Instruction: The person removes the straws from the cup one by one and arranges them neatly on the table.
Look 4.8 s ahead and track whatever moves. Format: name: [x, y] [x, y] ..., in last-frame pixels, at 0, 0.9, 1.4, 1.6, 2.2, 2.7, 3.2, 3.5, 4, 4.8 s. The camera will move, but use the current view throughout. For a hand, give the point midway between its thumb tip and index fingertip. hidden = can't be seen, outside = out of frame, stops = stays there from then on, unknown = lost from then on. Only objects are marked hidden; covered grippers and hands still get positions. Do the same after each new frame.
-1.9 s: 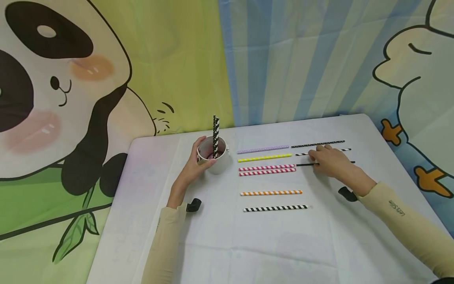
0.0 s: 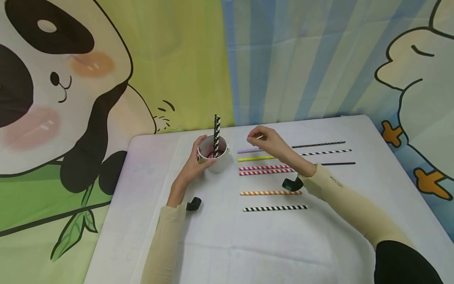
black and white diagonally striped straw: [218, 136] [218, 136] [218, 136] [218, 136] [218, 136] [221, 133] [226, 127] [230, 123] [244, 116] [271, 139]
right hand: [246, 139] [220, 133] [216, 134] [216, 134] [216, 133] [220, 129] [225, 122] [231, 116] [247, 109] [264, 138]

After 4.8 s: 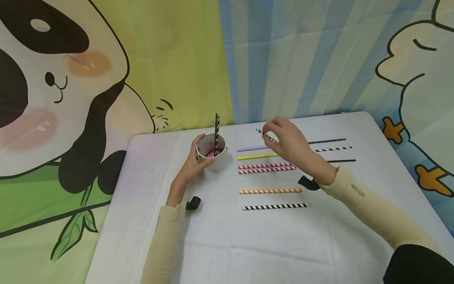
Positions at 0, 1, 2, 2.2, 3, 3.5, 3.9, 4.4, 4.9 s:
black and white diagonally striped straw: [270, 137] [296, 149] [323, 164] [326, 165] stops
right hand: [263, 137] [284, 151] [310, 159] [312, 161] [312, 165] [313, 165] [313, 165] [314, 162] [305, 156]

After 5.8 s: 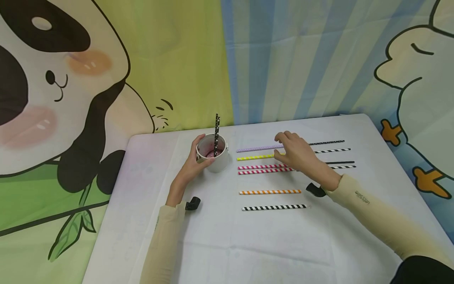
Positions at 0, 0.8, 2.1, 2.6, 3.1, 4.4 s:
black straw with bold white spots: [217, 136] [217, 136] [217, 136] [217, 135] [220, 132] [238, 112]
right hand: [275, 147] [243, 139] [216, 133] [216, 133] [219, 127] [240, 102]

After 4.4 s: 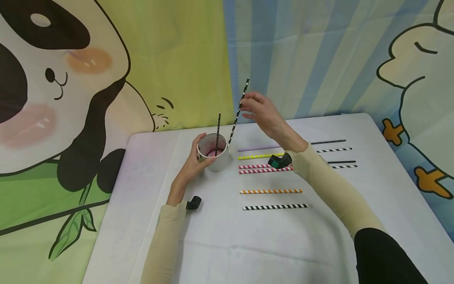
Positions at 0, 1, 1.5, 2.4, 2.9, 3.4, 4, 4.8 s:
black straw with bold white spots: [239, 111] [252, 126] [272, 148] [293, 161] [310, 169] [329, 179] [339, 186] [339, 186]
right hand: [241, 101] [254, 130] [260, 148] [280, 163] [296, 171] [315, 182] [325, 189] [325, 189]

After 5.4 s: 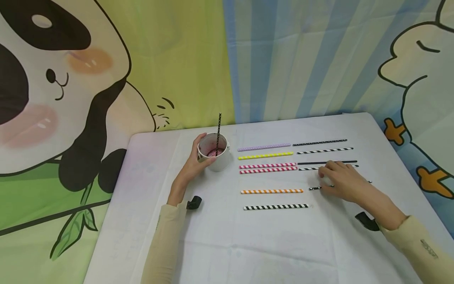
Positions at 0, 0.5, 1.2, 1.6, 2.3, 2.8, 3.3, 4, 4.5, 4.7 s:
black straw with fine white pattern: [219, 135] [219, 135] [219, 135] [219, 135] [219, 135] [218, 134] [217, 133] [219, 130] [226, 120] [230, 118]
right hand: [321, 183] [302, 165] [259, 143] [234, 131] [217, 131] [216, 131] [216, 130] [218, 124] [227, 117] [232, 115]

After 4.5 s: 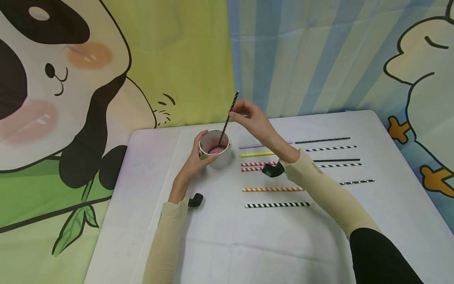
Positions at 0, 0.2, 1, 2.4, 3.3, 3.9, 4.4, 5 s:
black straw with fine white pattern: [228, 118] [233, 115] [252, 127] [278, 156] [307, 168] [331, 184] [341, 196] hidden
right hand: [229, 114] [234, 112] [249, 125] [268, 158] [299, 171] [320, 185] [326, 196] unknown

